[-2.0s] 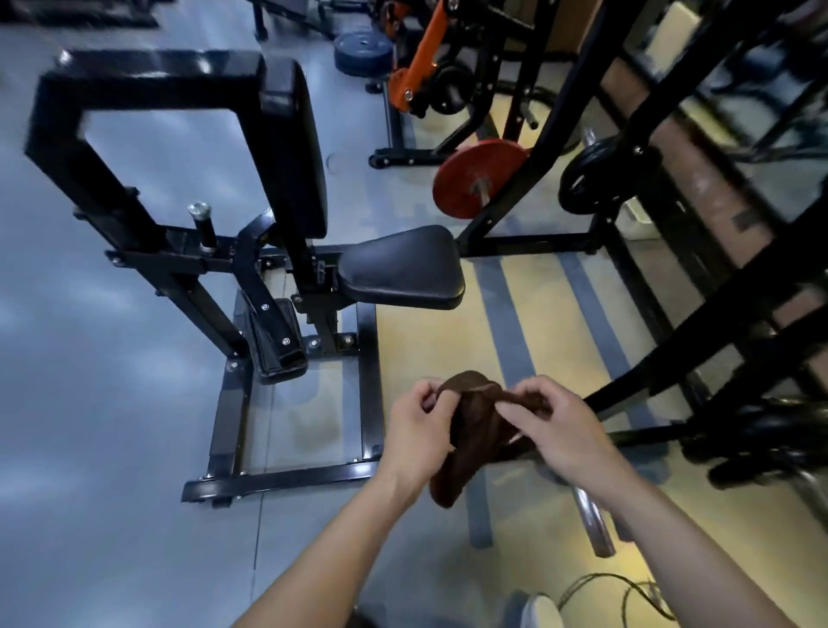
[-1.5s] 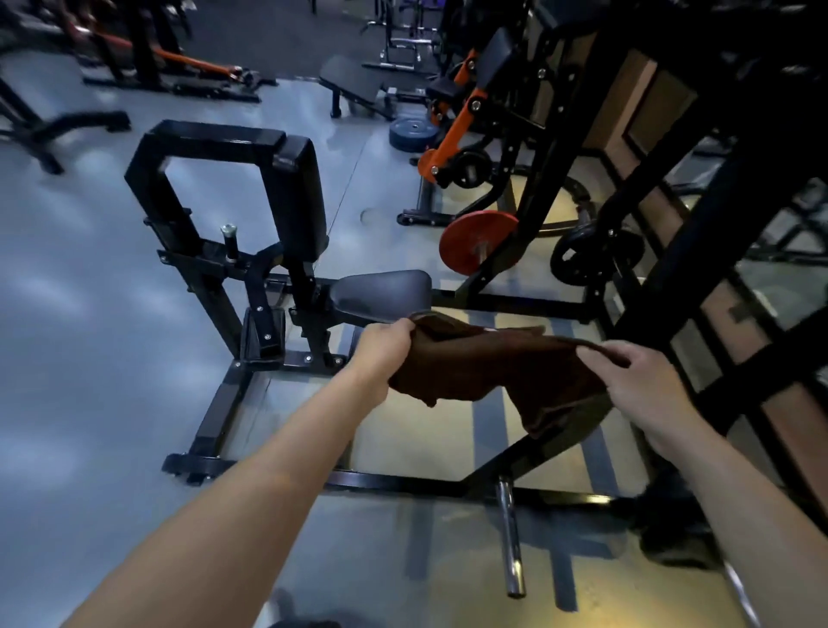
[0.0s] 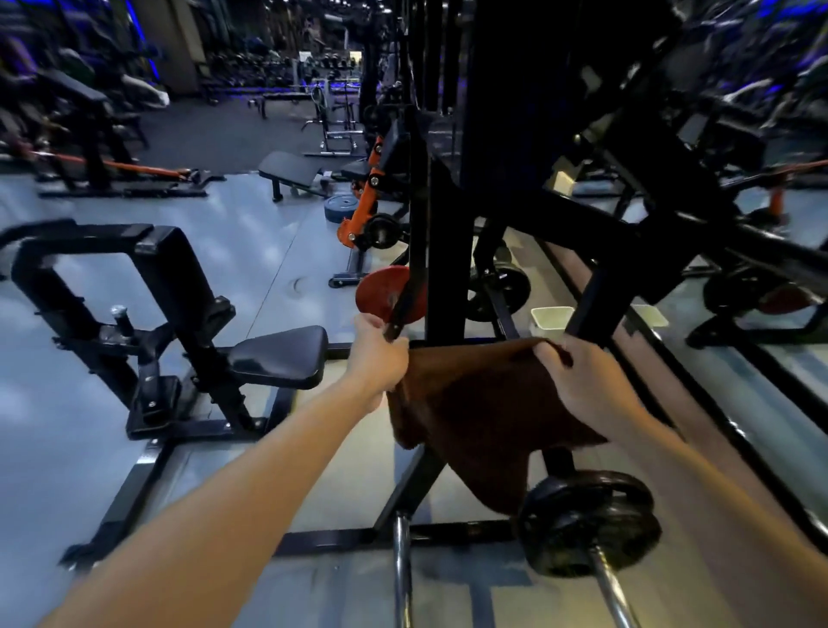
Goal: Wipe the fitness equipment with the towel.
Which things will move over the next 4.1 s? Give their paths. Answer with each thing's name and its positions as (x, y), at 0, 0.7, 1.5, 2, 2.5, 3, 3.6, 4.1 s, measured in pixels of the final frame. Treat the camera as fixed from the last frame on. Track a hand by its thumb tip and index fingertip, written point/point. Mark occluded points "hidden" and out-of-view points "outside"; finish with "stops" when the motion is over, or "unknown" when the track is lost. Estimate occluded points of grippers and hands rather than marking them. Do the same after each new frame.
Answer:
brown towel: (485, 408) (660, 440) (815, 412) outside outside (745, 272) (664, 235) (615, 241)
left hand: (402, 336)/(391, 327) (611, 400)/(606, 402) (738, 379)/(729, 392) (765, 356)/(780, 359) (776, 300)/(776, 310) (689, 249)/(691, 264) (630, 224)/(636, 231) (587, 239)/(592, 243)
right hand: (537, 340)/(536, 363) (691, 354)/(677, 380) outside outside outside (753, 240)/(750, 250) (671, 214)/(668, 220) (630, 234)/(628, 238)

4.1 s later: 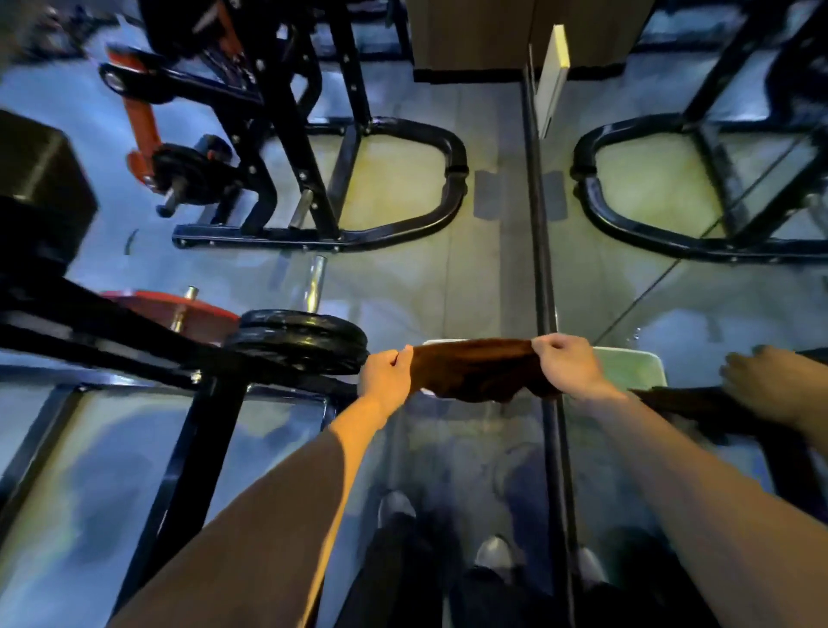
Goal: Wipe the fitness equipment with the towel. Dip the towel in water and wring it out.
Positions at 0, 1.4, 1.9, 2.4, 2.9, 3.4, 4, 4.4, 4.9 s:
brown towel: (476, 368) hidden (462, 369) (459, 369) (469, 374) (460, 362) (466, 376) (463, 366) (456, 378)
left hand: (405, 347)/(397, 378) (437, 382)/(437, 383) (443, 354)/(442, 363) (448, 369)/(442, 374) (445, 373)/(439, 379) (446, 355)/(443, 361) (457, 381)/(453, 387) (452, 356)/(453, 360) (449, 356)/(449, 359)
right hand: (535, 344)/(524, 356) (475, 384)/(475, 386) (480, 346)/(479, 356) (476, 379)/(475, 385) (475, 366)/(473, 372) (477, 349)/(477, 350) (475, 377)/(476, 381) (466, 351)/(464, 354) (454, 354)/(448, 356)

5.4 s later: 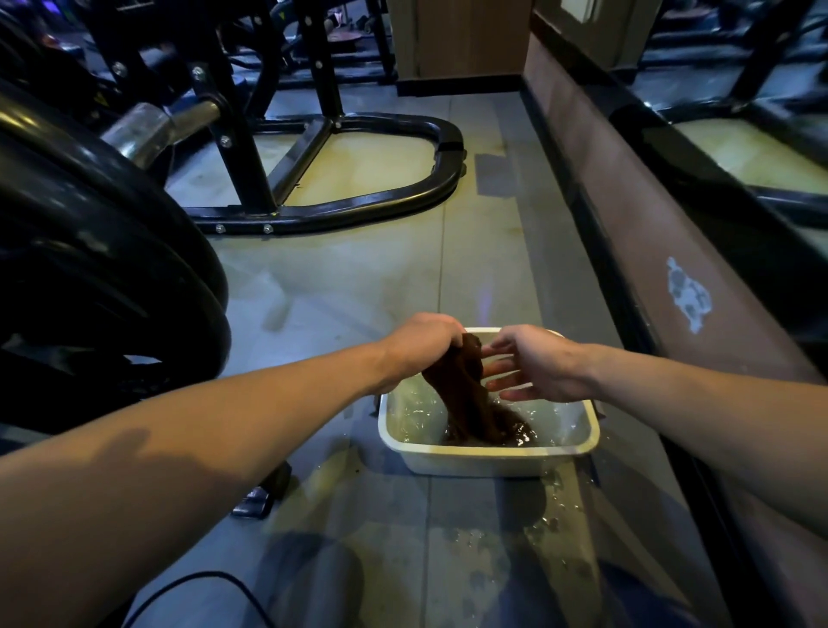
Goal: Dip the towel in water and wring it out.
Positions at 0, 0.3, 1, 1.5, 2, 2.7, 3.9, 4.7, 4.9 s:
brown towel: (466, 388) (466, 394) (468, 352) (473, 339) (448, 343) (479, 338) (474, 325) (472, 372) (479, 393)
left hand: (451, 343)/(467, 352) (457, 353)/(458, 357) (420, 325)/(426, 320) (409, 282)/(411, 299) (438, 286)/(441, 294) (396, 349)/(409, 335) (488, 378)/(478, 361) (476, 356)/(484, 397) (498, 369)/(488, 405)
right hand: (490, 346)/(478, 366) (486, 361)/(485, 365) (501, 296)/(487, 305) (500, 261)/(493, 261) (481, 294)/(460, 291) (468, 343)/(462, 339) (470, 267)/(471, 281) (474, 410)/(476, 329) (497, 397)/(482, 357)

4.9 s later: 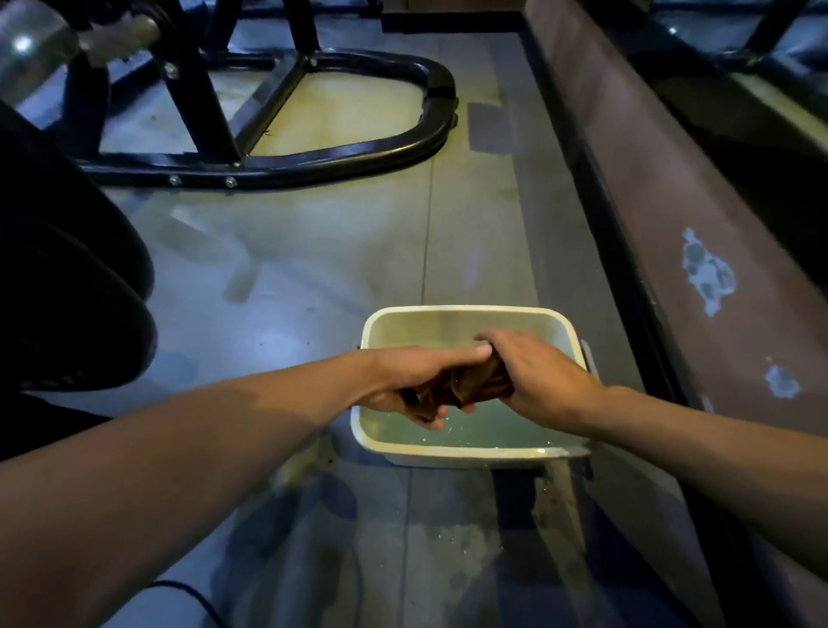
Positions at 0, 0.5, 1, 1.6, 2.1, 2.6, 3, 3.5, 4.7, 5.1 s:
brown towel: (468, 382) (469, 401) (480, 370) (482, 357) (493, 358) (445, 345) (472, 346) (461, 344) (479, 333) (481, 332)
left hand: (492, 357)/(478, 395) (432, 424)/(456, 404) (466, 386)/(464, 377) (507, 357)/(488, 383) (484, 368)/(486, 327) (464, 335)/(466, 355) (485, 391)/(453, 382) (447, 343)/(460, 307) (457, 337)/(463, 315) (472, 319)/(481, 296)
right hand: (488, 385)/(472, 340) (498, 424)/(471, 411) (479, 381)/(486, 365) (492, 360)/(480, 337) (502, 401)/(507, 390) (466, 395)/(458, 296) (481, 351)/(481, 336) (451, 385)/(466, 382) (485, 353)/(497, 358) (472, 379)/(490, 369)

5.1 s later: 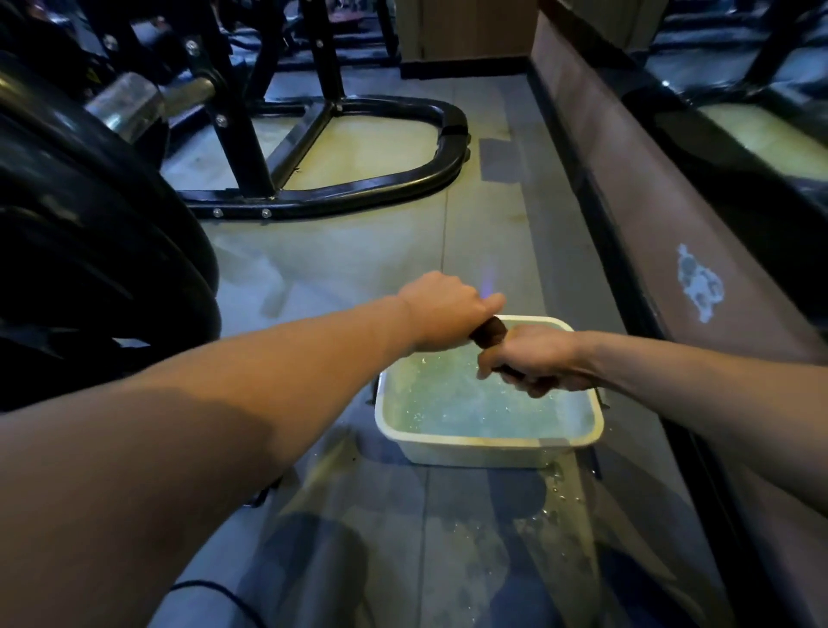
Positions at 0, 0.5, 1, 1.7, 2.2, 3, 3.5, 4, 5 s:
brown towel: (489, 334) (463, 314) (483, 330) (489, 335) (478, 335) (461, 312) (487, 335) (490, 329) (512, 254)
left hand: (481, 323)/(489, 303) (462, 322)/(448, 329) (498, 371)/(476, 364) (484, 342)/(479, 320) (487, 360)/(477, 338) (482, 304)/(479, 326) (473, 359)/(467, 350) (479, 327)/(480, 305) (498, 261)/(497, 282)
right hand: (482, 376)/(497, 366) (504, 346)/(484, 287) (491, 331)/(486, 322) (502, 362)/(510, 360) (496, 352)/(505, 347) (486, 331)/(475, 250) (489, 345)/(509, 344) (486, 365)/(491, 361) (560, 214)/(527, 229)

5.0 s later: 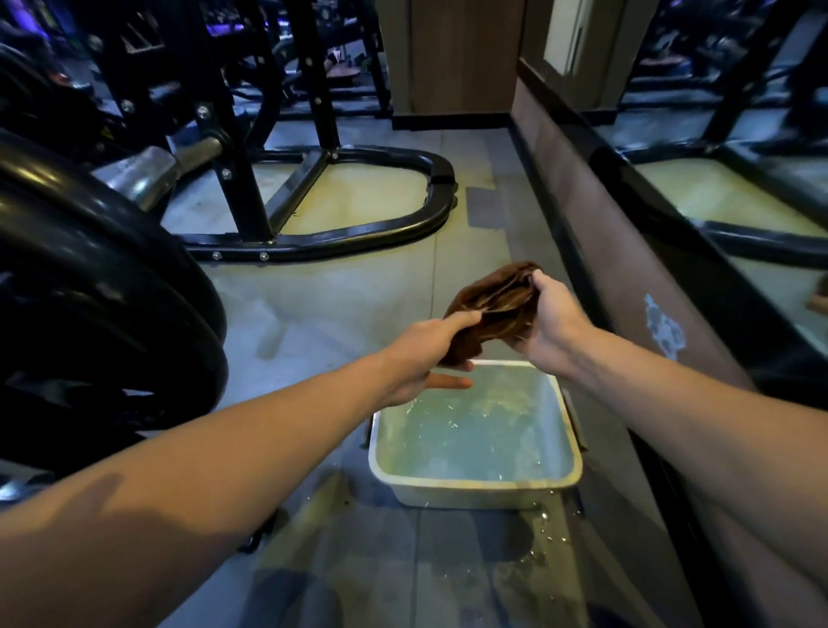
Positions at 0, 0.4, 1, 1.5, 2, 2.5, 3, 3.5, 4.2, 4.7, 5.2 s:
brown towel: (494, 308) (507, 206) (489, 220) (443, 238) (501, 252) (482, 239) (482, 277) (454, 296) (459, 288) stops
left hand: (482, 317)/(481, 334) (455, 204)/(447, 208) (424, 157)/(440, 185) (451, 107)/(467, 144) (431, 189)/(427, 184) (392, 131)/(405, 160) (414, 226)/(412, 196) (374, 238)/(393, 238) (346, 225)/(363, 214) (357, 230)/(366, 224) (390, 248)/(394, 258)
right hand: (536, 273)/(508, 284) (547, 162)/(518, 185) (529, 212)/(519, 225) (472, 149)/(463, 150) (562, 141)/(549, 148) (545, 170)/(520, 169) (577, 165)/(558, 178) (551, 203)/(543, 184) (562, 239)/(542, 241) (559, 235)/(539, 223) (553, 224)/(547, 229)

